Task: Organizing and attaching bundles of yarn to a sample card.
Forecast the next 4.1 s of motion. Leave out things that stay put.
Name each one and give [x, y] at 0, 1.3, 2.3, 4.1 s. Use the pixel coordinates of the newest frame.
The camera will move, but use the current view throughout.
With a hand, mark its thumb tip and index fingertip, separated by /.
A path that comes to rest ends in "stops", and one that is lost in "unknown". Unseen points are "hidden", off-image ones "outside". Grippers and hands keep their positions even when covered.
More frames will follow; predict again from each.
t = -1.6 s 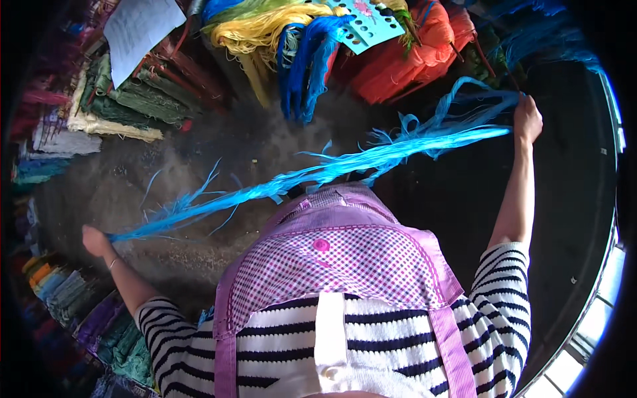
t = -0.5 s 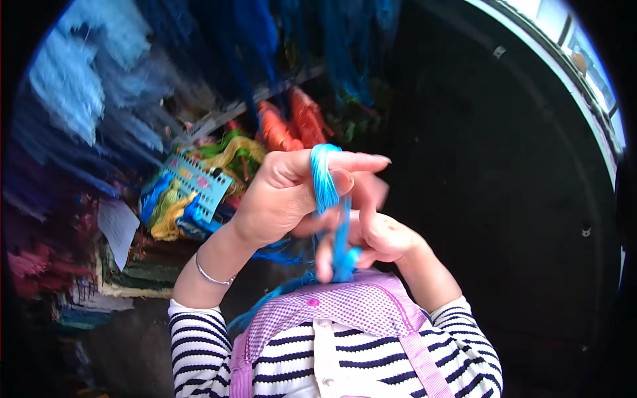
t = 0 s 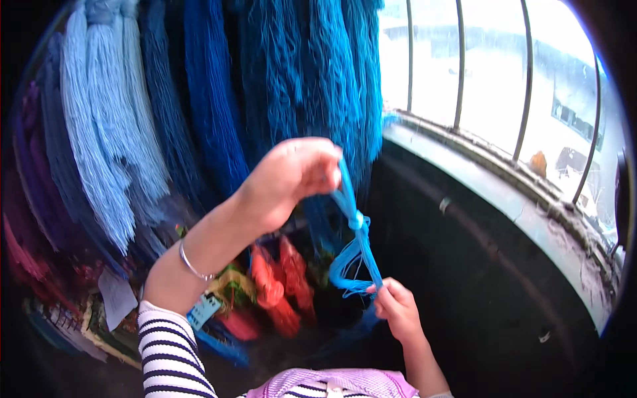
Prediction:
turquoise yarn bundle: hidden [374, 156] [219, 278] [294, 257]
teal sample cards with yarn: [207, 306] [207, 306] [207, 306] [171, 302]
left hand: [332, 153]/[328, 171] [321, 309]/[317, 267] [176, 362]/[178, 363] [197, 316]/[204, 316]
right hand: [380, 292]/[371, 291] [318, 288]/[310, 286] [254, 152]/[254, 167] [183, 222]/[177, 217]

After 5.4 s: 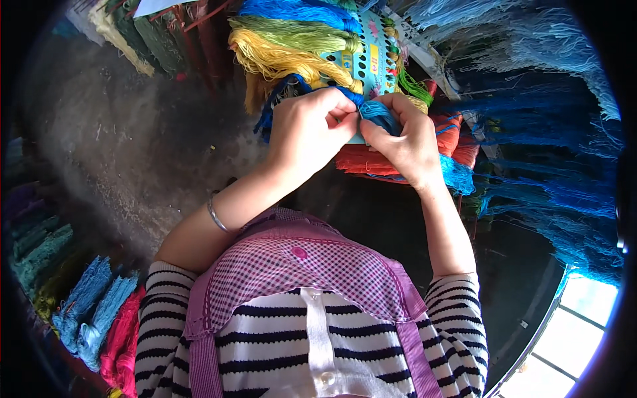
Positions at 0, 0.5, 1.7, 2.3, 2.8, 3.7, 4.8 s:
turquoise yarn bundle: [383, 117] [368, 118] [372, 120] [273, 118] [364, 116] [361, 108] [283, 103]
left hand: [356, 114]/[352, 108] [316, 109]/[316, 115] [360, 122]/[369, 120] [167, 107]/[176, 104] [345, 101]/[344, 102] [361, 134]/[344, 120] [255, 90]/[250, 96]
right hand: [369, 124]/[377, 111] [368, 127]/[371, 112] [370, 118]/[363, 91] [375, 116]/[370, 101] [373, 115]/[367, 112] [385, 113]/[380, 102] [345, 127]/[345, 105]

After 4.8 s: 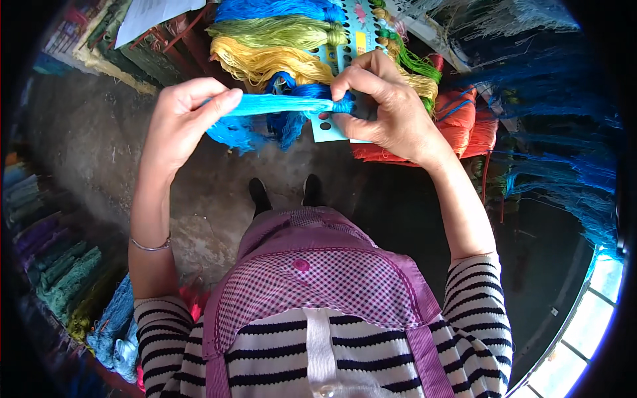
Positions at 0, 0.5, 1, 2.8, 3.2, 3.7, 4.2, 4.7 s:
turquoise yarn bundle: [274, 105] [319, 114] [314, 107] [283, 141] [277, 141] [248, 213] [152, 269] hidden
teal sample cards with yarn: [338, 55] [338, 55] [343, 57] [326, 68] [329, 68] [347, 118] [120, 231] [65, 164]
printed white paper sheet: [157, 15] [157, 15] [157, 15] [157, 15] outside hidden [44, 301] [25, 219]
left hand: [242, 97]/[240, 104] [317, 101]/[304, 95] [317, 118]/[315, 70] [125, 16]/[126, 22] [148, 1]/outside [27, 194]/[16, 172] [55, 308]/[43, 298] [33, 236]/[27, 225]
right hand: [346, 119]/[341, 96] [343, 126]/[347, 95] [356, 76]/[380, 63] [368, 78]/[363, 78] [375, 83]/[373, 78] [386, 148]/[394, 113] [104, 196]/[103, 192] [60, 164]/[65, 171]

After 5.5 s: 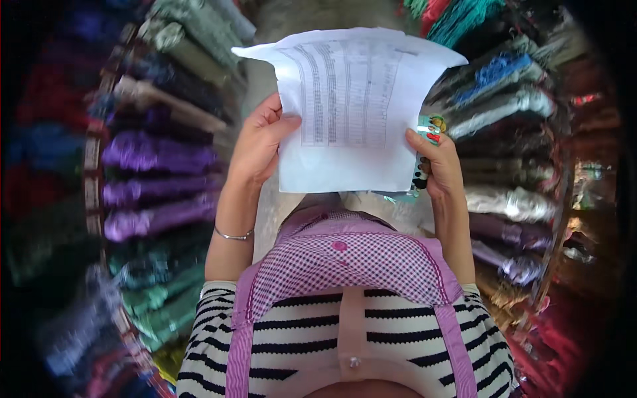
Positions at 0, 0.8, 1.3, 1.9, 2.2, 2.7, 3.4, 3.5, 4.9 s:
teal sample cards with yarn: [428, 139] outside outside outside outside outside outside outside outside
printed white paper sheet: [348, 111] outside outside outside outside outside outside outside outside
left hand: [300, 123]/[308, 99] outside outside outside outside outside outside outside outside
right hand: [408, 134]/[406, 127] outside outside outside outside outside outside outside outside

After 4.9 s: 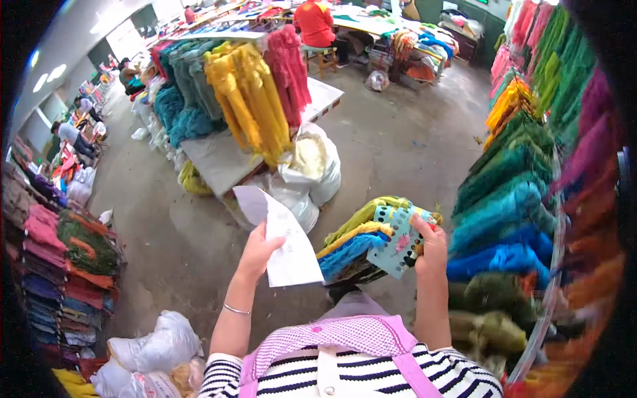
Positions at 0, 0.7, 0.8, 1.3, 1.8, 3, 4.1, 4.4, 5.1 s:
turquoise yarn bundle: [348, 256] [416, 124] [416, 113] [395, 67] [346, 38] [262, 27] [247, 35] stops
teal sample cards with yarn: [388, 239] [435, 115] [437, 105] [405, 58] [351, 31] [260, 24] [241, 31] [243, 32] [249, 29]
printed white paper sheet: [284, 239] [323, 142] [340, 127] [340, 73] [303, 72] [231, 32] [216, 43] [216, 42] [223, 31]
left hand: [280, 243]/[278, 226] [327, 142]/[324, 135] [345, 126]/[342, 121] [338, 75]/[333, 73] [304, 71]/[297, 71] [229, 27]/[221, 29] [221, 40]/[212, 43] [221, 40]/[212, 44] [223, 29]/[215, 31]
right hand: [416, 218]/[414, 215] [456, 102]/[455, 106] [455, 91]/[455, 95] [409, 49]/[408, 51] [354, 23]/[353, 24] [258, 21]/[258, 23] [238, 27]/[237, 29] [239, 27]/[238, 28] [246, 23]/[246, 24]

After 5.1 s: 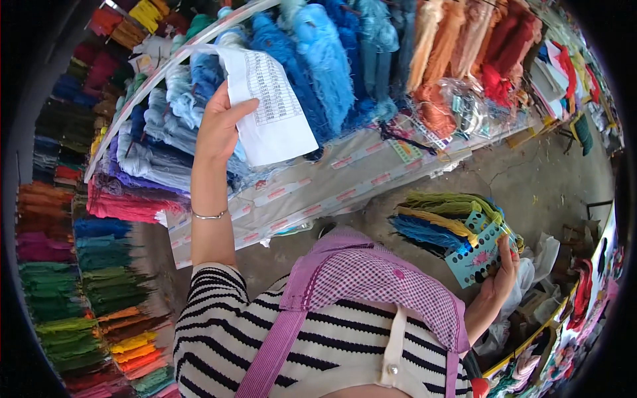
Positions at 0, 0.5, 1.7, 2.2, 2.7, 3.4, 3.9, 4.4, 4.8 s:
turquoise yarn bundle: [426, 235] [496, 256] [604, 216] [617, 204] hidden hidden hidden hidden hidden
teal sample cards with yarn: [468, 241] [513, 267] [608, 228] hidden hidden hidden hidden hidden hidden
printed white paper sheet: [267, 104] [411, 101] [581, 144] [614, 168] hidden hidden hidden hidden hidden
left hand: [257, 103]/[253, 75] [410, 91]/[412, 77] [583, 137]/[581, 134] unknown
right hand: [507, 238]/[505, 236] [530, 275]/[529, 272] [615, 238]/[614, 237] unknown

